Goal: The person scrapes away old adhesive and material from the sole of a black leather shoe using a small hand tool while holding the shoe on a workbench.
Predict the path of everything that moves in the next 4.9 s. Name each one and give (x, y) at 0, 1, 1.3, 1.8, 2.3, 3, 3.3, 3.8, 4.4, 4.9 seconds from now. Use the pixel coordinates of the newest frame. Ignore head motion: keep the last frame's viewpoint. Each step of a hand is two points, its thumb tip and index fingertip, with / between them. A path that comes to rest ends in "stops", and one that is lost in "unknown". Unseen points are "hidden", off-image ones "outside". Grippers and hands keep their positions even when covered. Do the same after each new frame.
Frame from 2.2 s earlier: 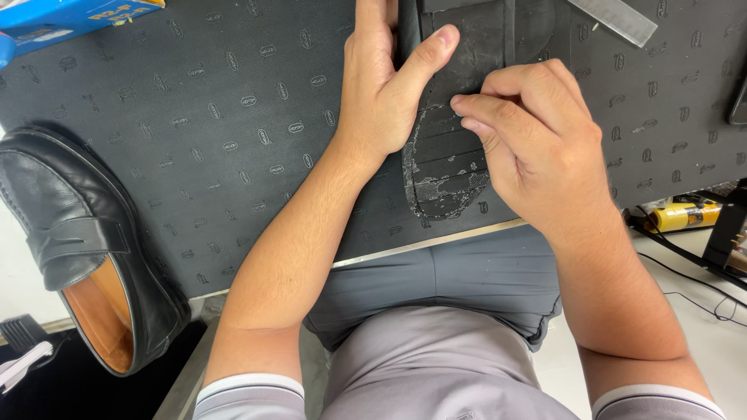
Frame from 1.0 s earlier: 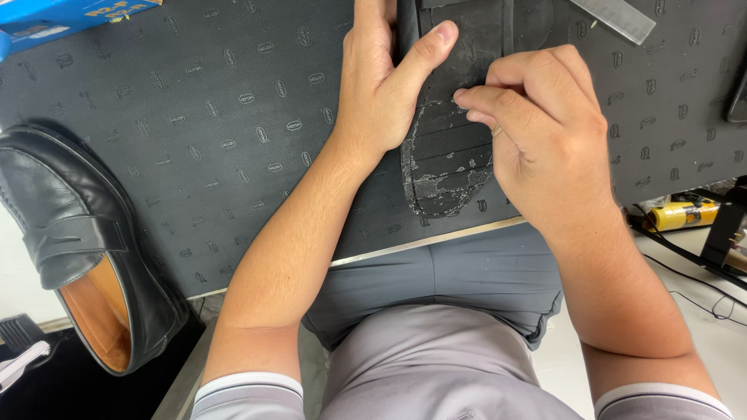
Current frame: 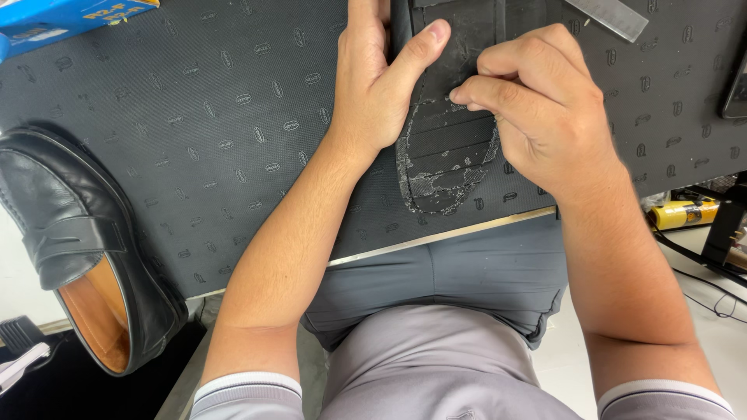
right hand: (473, 92)/(466, 93) (479, 91)/(479, 91) (481, 93)/(477, 91) (489, 92)/(470, 90) (475, 92)/(470, 92) (485, 89)/(462, 91) (458, 98)/(450, 94) (495, 91)/(496, 91) (499, 88)/(484, 85) (488, 90)/(485, 90)

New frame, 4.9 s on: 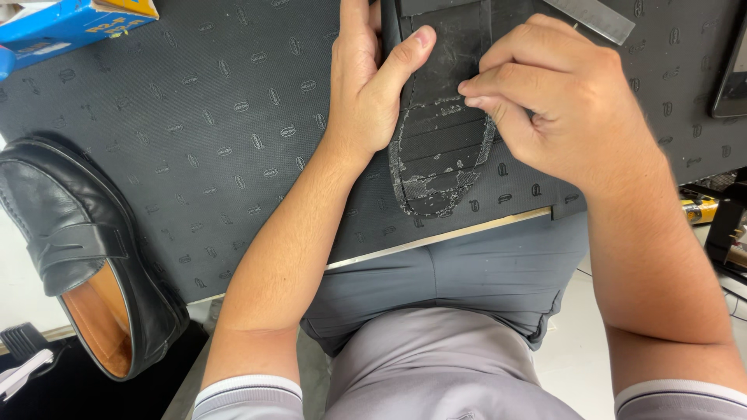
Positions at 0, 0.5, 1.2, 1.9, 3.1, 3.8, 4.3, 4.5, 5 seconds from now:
black leather shoe with worn, glue-flecked sole: (444, 82) (443, 84) (446, 79) (445, 81) (443, 79) (448, 69) (424, 71) (410, 74) (402, 71)
small metal scraper blade: hidden hidden (469, 102) (467, 103) hidden (507, 117) (487, 142) (479, 151) (467, 158)
left hand: (426, 33)/outside (429, 35)/outside (428, 29)/outside (429, 33)/outside (426, 34)/outside (434, 36)/outside (416, 121)/(416, 92) (401, 120)/(402, 102) (383, 130)/(376, 131)
right hand: (479, 96)/(476, 96) (478, 91)/(483, 102) (482, 103)/(480, 99) (480, 104)/(474, 95) (486, 103)/(465, 92) (510, 123)/(514, 110) (443, 166)/(470, 79) (433, 171)/(460, 81) (420, 189)/(437, 90)

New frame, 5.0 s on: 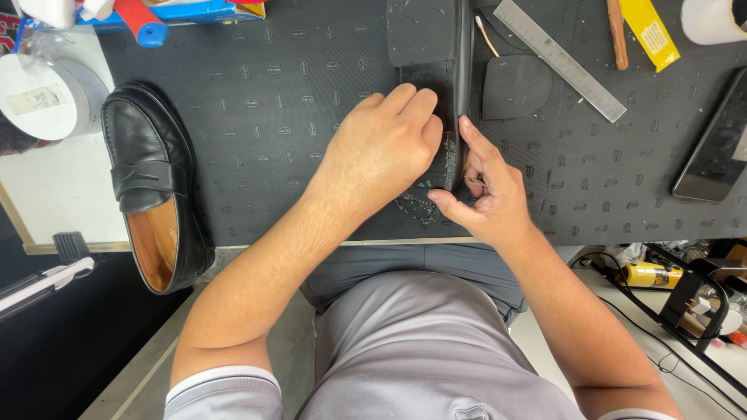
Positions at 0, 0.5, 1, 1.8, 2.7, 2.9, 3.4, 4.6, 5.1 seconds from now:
black leather shoe with worn, glue-flecked sole: (441, 99) (441, 101) (439, 99) (472, 109) (469, 111) stops
small metal scraper blade: (477, 181) (478, 183) (478, 185) hidden (505, 140) (503, 140) (494, 137) (499, 154) (562, 150)
left hand: (416, 140)/(411, 139) (416, 135)/(415, 132) (420, 120)/(416, 113) (455, 169)/(481, 138) (452, 170)/(434, 108) (451, 169)/(433, 107) (451, 169)/(433, 108) (453, 170)/(433, 108) (428, 165)/(418, 91)
right hand: (432, 198)/(466, 120) (431, 197)/(465, 118) (434, 195)/(466, 118) (522, 178)/(536, 169) (493, 137)/(496, 134) (491, 136)/(493, 135) (487, 138)/(492, 139) (475, 144)/(494, 148) (524, 149)/(563, 113)

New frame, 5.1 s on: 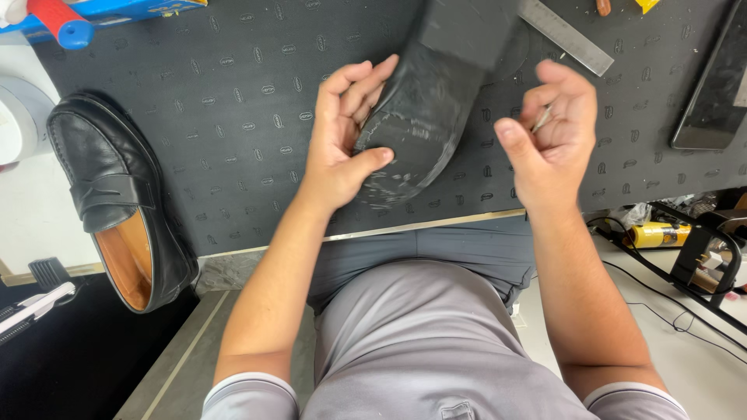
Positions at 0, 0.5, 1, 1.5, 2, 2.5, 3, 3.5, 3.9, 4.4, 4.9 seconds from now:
black leather shoe with worn, glue-flecked sole: (434, 93) (433, 129) (425, 123) (424, 117) (424, 111) (422, 106) (424, 100) (406, 100) (394, 94) (400, 116) (403, 116)
small metal scraper blade: (542, 119) hidden hidden hidden hidden hidden hidden hidden hidden hidden (434, 129)
left hand: (398, 154)/(375, 74) (378, 89)/(389, 51) (390, 157)/(386, 142) (381, 149)/(378, 156) (391, 136)/(379, 131) (368, 124)/(363, 125) (390, 101)/(381, 104) (367, 75)/(361, 47) (367, 83)/(324, 15) (406, 136)/(337, 45) (392, 134)/(344, 53)
right hand: (500, 123)/(539, 77) (481, 162)/(555, 70) (458, 171)/(564, 118) (456, 169)/(559, 123) (452, 167)/(558, 114) (453, 163)/(557, 108) (457, 156)/(553, 97) (455, 204)/(505, 154) (464, 210)/(466, 169) (449, 151)/(451, 139) (422, 131)/(422, 121)

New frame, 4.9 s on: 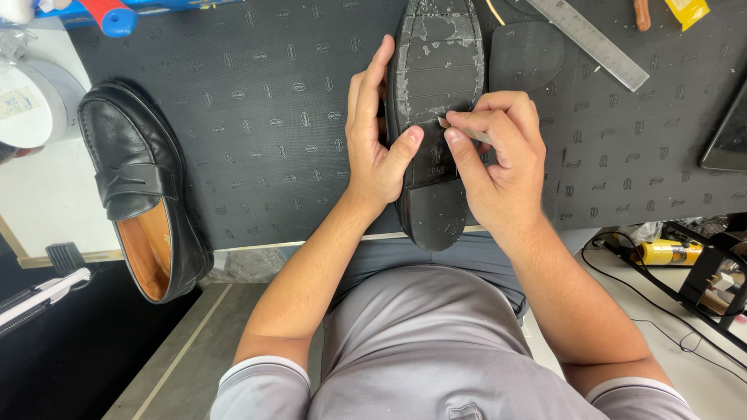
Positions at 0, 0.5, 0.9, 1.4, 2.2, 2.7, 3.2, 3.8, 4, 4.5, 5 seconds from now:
small metal scraper blade: (462, 129) (461, 130) (455, 123) (457, 122) (458, 129) (457, 125) (459, 118) (458, 129) (453, 124) (455, 120) (474, 112)
right hand: (450, 131)/(452, 120) (447, 130)/(442, 114) (447, 123)/(442, 116) (449, 118)/(442, 113) (450, 131)/(447, 111) (446, 121)/(442, 116) (449, 112)/(444, 111) (450, 130)/(447, 113) (448, 125)/(443, 113) (449, 119)/(442, 114) (471, 112)/(470, 105)

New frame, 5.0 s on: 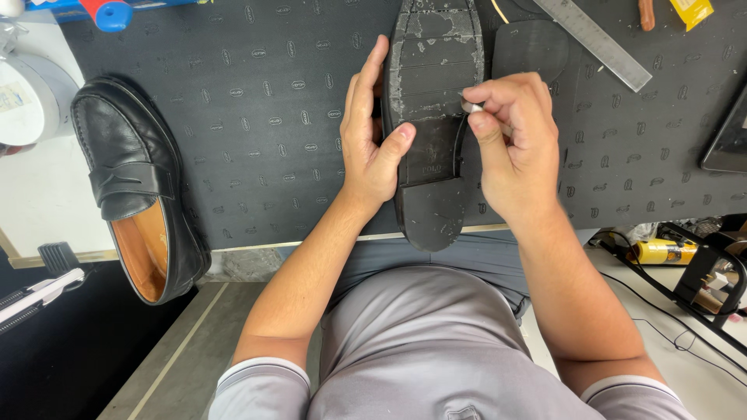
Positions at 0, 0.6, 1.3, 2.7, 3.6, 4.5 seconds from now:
black leather shoe with worn, glue-flecked sole: (430, 114) (433, 118) (433, 120) (399, 120) (402, 126) (401, 129)
small metal scraper blade: (474, 107) (462, 120) (455, 118) (517, 123) (504, 102) (514, 101)
left hand: (413, 126)/(377, 50) (413, 129)/(383, 51) (413, 129)/(383, 54) (399, 90)/(447, 50) (444, 173)/(436, 62) (453, 165)/(437, 60)
right hand: (471, 108)/(470, 101) (468, 118)/(471, 114) (462, 112)/(462, 108) (517, 127)/(522, 122) (504, 106)/(511, 98) (508, 97)/(504, 93)

